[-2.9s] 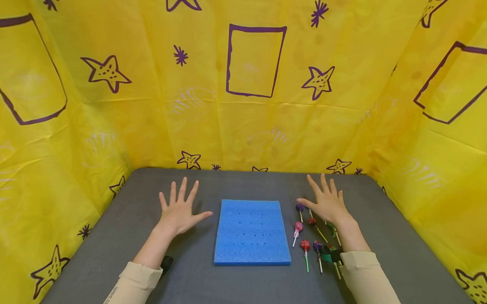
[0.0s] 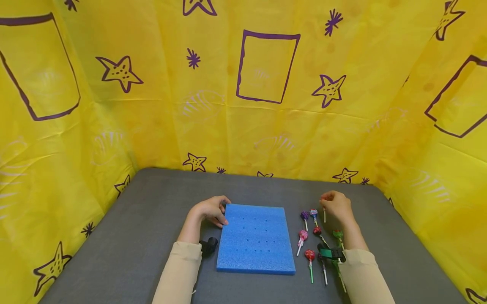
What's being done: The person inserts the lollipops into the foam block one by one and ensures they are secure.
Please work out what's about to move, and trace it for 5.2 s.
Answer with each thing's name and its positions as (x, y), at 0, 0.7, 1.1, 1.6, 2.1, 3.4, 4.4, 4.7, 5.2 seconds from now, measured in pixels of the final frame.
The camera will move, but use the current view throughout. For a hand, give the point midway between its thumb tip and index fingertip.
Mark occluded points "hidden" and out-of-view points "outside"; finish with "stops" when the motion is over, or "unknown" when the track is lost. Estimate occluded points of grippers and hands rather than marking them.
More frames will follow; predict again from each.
red lollipop with white stick: (324, 210) (282, 186) (261, 195) (248, 202) (245, 207) stops
right hand: (320, 201) (281, 183) (258, 192) (244, 201) (241, 206) (241, 208) (282, 198) (297, 197) (311, 199)

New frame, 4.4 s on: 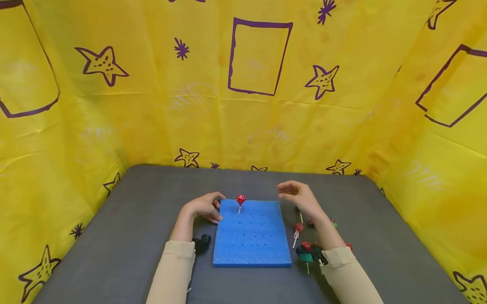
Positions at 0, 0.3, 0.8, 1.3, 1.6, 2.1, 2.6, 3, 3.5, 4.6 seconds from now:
pink and blue lollipop with yellow stick: (309, 209) (309, 209) (309, 209) (309, 209) (309, 209) (310, 210) (310, 206) (309, 201) (303, 189) (271, 191)
right hand: (276, 193) (291, 191) (305, 192) (306, 201) (306, 203) (304, 205) (307, 200) (307, 193) (300, 184) (267, 189)

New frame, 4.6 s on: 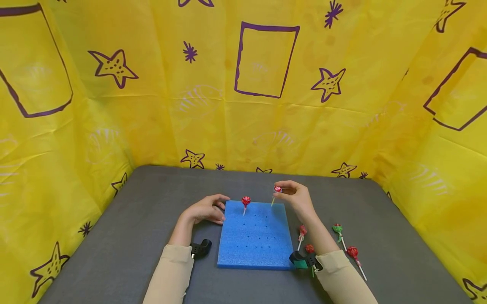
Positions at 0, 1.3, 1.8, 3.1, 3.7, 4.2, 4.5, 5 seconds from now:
pink and blue lollipop with yellow stick: (276, 193) (260, 203) stops
right hand: (273, 190) (256, 202) (253, 205) (255, 204) (268, 198) (286, 195) (294, 197) (298, 203)

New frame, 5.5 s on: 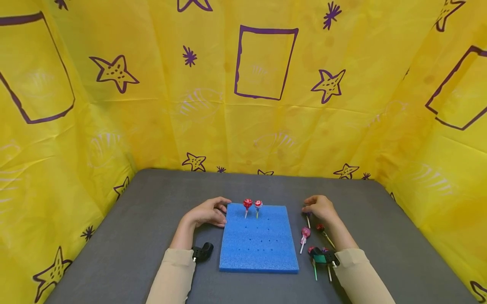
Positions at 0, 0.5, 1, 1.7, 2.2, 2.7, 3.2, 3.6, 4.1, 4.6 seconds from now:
purple lollipop with white stick: (307, 216) (308, 217) (307, 217) (302, 207) (293, 203) (283, 203) (276, 204) (274, 205) (272, 206) (271, 208)
right hand: (302, 209) (302, 212) (302, 213) (298, 204) (288, 199) (279, 198) (273, 199) (271, 201) (269, 203) (268, 205)

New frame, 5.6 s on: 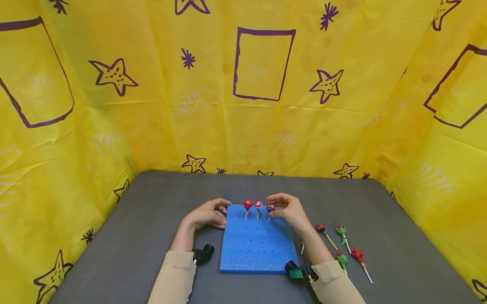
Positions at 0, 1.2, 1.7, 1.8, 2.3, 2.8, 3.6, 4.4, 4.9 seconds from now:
green and red lollipop: (342, 234) (342, 234) (342, 234) (342, 234) (342, 234) (343, 236) (343, 236) (343, 228) (337, 221)
right hand: (267, 207) (302, 201) (327, 208) (332, 211) (340, 222) (338, 227) (338, 227) (339, 217) (333, 210)

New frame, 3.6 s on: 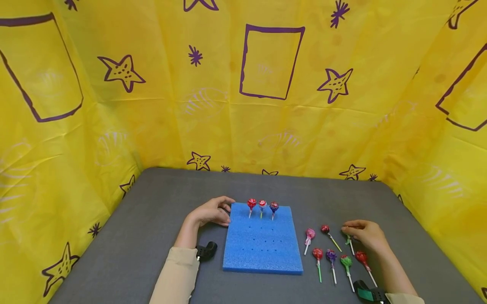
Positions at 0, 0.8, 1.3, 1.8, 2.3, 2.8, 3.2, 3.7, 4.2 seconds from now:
green and red lollipop: (348, 238) (349, 230) (343, 223) (333, 211) (319, 206) (307, 201) (295, 200) (281, 194) (267, 199)
right hand: (343, 229) (344, 219) (338, 212) (330, 204) (318, 201) (307, 197) (295, 196) (280, 191) (265, 197)

